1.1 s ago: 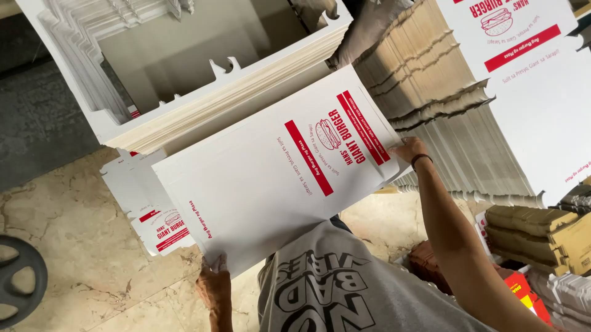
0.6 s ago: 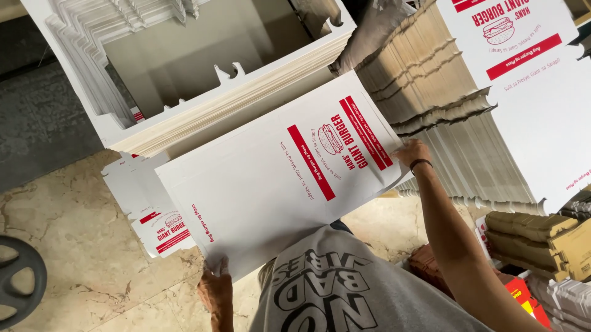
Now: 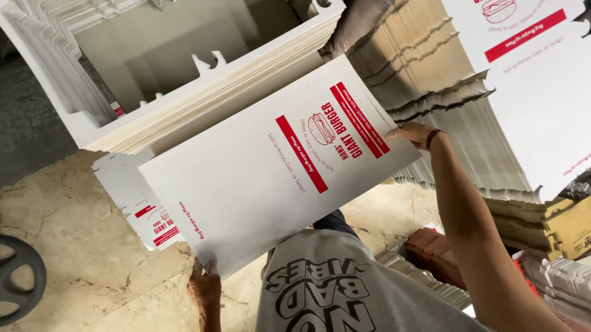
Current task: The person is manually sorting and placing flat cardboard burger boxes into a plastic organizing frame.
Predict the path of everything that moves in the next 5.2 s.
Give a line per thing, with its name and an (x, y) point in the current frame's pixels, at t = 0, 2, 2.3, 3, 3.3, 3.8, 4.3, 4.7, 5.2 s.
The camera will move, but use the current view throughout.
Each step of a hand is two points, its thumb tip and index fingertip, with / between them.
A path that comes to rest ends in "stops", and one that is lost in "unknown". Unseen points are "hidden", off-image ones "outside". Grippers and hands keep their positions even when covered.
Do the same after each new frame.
bundle of white printed burger box sheets: (279, 164) (317, 182) (304, 160) (292, 178) (282, 174) (283, 170) (284, 169) (276, 175) (278, 176)
left hand: (211, 261)/(200, 254) (150, 326)/(158, 307) (69, 264)/(106, 252) (201, 295)/(181, 282) (224, 270)/(194, 277) (374, 172)/(347, 137) (364, 173)/(345, 139) (319, 108)/(307, 85) (338, 137)/(348, 114)
right hand: (385, 138)/(383, 138) (461, 114)/(459, 104) (469, 26)/(463, 55) (410, 167)/(412, 150) (400, 173)/(388, 170) (393, 176)/(393, 183) (398, 172)/(399, 188) (370, 116)/(378, 132) (358, 103)/(374, 110)

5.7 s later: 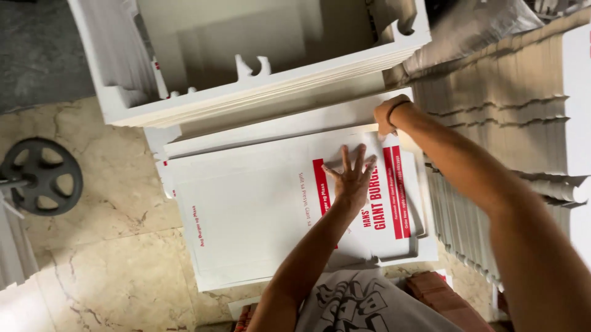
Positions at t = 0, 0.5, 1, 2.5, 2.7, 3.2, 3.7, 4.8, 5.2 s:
bundle of white printed burger box sheets: (300, 205) (302, 210) (300, 200) (308, 195) (308, 198) (312, 202) (317, 201) (302, 213) (306, 214)
left hand: (359, 200)/(374, 161) (343, 205)/(362, 178) (303, 260)/(332, 252) (312, 252)/(345, 240) (320, 250)/(350, 234) (313, 249)/(342, 229) (304, 244)/(338, 226) (223, 277)/(253, 253) (229, 270)/(261, 251)
right hand: (379, 139)/(393, 139) (388, 132)/(400, 111) (330, 258)/(333, 256) (332, 256)/(335, 253) (332, 255)/(327, 265) (334, 252)/(329, 272) (329, 252)/(328, 251) (241, 290)/(238, 296) (234, 294)/(232, 305)

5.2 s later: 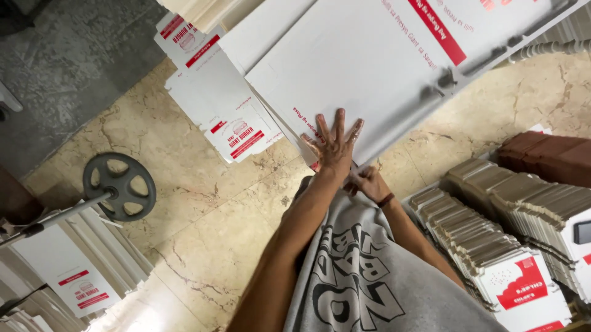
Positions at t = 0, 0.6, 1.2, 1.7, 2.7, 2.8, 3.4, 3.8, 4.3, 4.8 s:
bundle of white printed burger box sheets: (397, 51) (404, 39) (420, 57) outside (376, 49) (369, 55) (377, 26) (367, 42) (363, 33) (360, 43)
left hand: (332, 155)/(358, 119) (339, 56)/(325, 13) outside/(378, 1) (312, 126)/(288, 59) (314, 162)/(305, 157) (321, 159)/(297, 151) outside outside outside (504, 29)/outside
right hand: (346, 176)/(349, 187) (360, 159)/(355, 171) (402, 150)/(402, 155) (523, 53)/(507, 46) outside outside/(542, 14) outside outside outside (524, 25)/(513, 31)

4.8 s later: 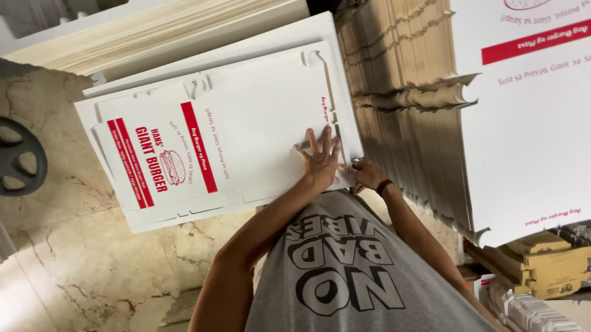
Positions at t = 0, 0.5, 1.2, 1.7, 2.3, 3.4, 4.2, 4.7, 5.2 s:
bundle of white printed burger box sheets: (222, 143) (234, 148) (237, 143) (234, 142) (236, 137) (251, 136) (252, 135) (246, 133) (251, 135)
left hand: (328, 175)/(337, 141) (348, 167)/(346, 135) (345, 162)/(345, 135) (330, 166)/(344, 135) (325, 170)/(342, 148) (256, 195)/(256, 158) (239, 193)/(265, 189) (256, 189)/(261, 160) (245, 181)/(259, 157)
right hand: (350, 175)/(349, 173) (353, 166)/(341, 179) (352, 170)/(349, 183) (345, 163)/(341, 179) (342, 167)/(340, 179) (249, 192)/(258, 205) (250, 195)/(253, 206) (243, 193)/(253, 204) (255, 199)/(249, 202)

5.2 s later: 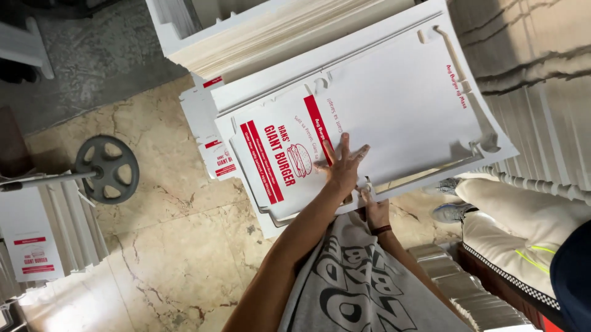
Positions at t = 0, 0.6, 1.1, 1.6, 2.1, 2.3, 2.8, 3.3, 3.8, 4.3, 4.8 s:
bundle of white printed burger box sheets: (360, 124) (354, 130) (350, 130) (355, 132) (352, 129) (351, 133) (348, 134) (350, 128) (344, 136) (352, 125) (352, 125)
white cardboard offcut frame: hidden hidden hidden hidden hidden hidden hidden hidden (349, 135) (360, 126) (370, 119)
left hand: (352, 171)/(368, 145) (236, 124)/(225, 104) (236, 118)/(226, 115) (269, 223)/(267, 213) (288, 228)/(246, 203) (286, 237)/(258, 206) (276, 226)/(240, 208) (260, 205)/(253, 201) (255, 197)/(247, 192) (235, 193)/(236, 197) (195, 197)/(180, 192)
right hand: (363, 188)/(356, 192) (476, 156)/(488, 152) (477, 144)/(490, 131) (486, 148)/(491, 135) (483, 143)/(483, 134) (484, 143)/(482, 128) (478, 143)/(477, 131) (480, 142)/(484, 132) (465, 89)/(476, 92) (484, 70)/(492, 68) (534, 37)/(549, 31)

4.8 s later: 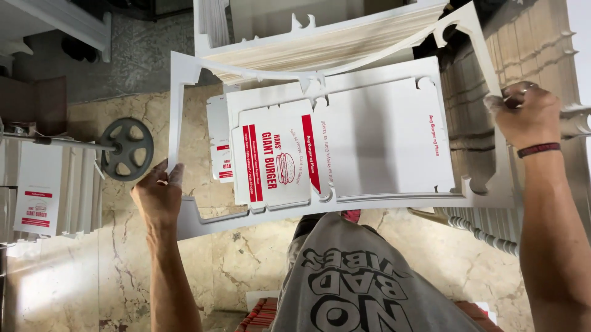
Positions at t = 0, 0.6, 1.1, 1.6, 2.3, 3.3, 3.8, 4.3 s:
bundle of white printed burger box sheets: (340, 146) (340, 146) (340, 146) (340, 146) (340, 146) (329, 154) (361, 167) (383, 122)
white cardboard offcut frame: (337, 134) outside outside outside outside stops
left hand: (179, 165)/(168, 158) (144, 9)/(145, 27) (203, 20)/(201, 27) (232, 73)/(233, 40) (219, 64)/(189, 38) unknown
right hand: (489, 99)/(502, 97) outside outside (398, 34)/(399, 9) (422, 54)/(441, 27) (408, 160)/(400, 144) (419, 170)/(426, 160) (516, 194)/(529, 208)

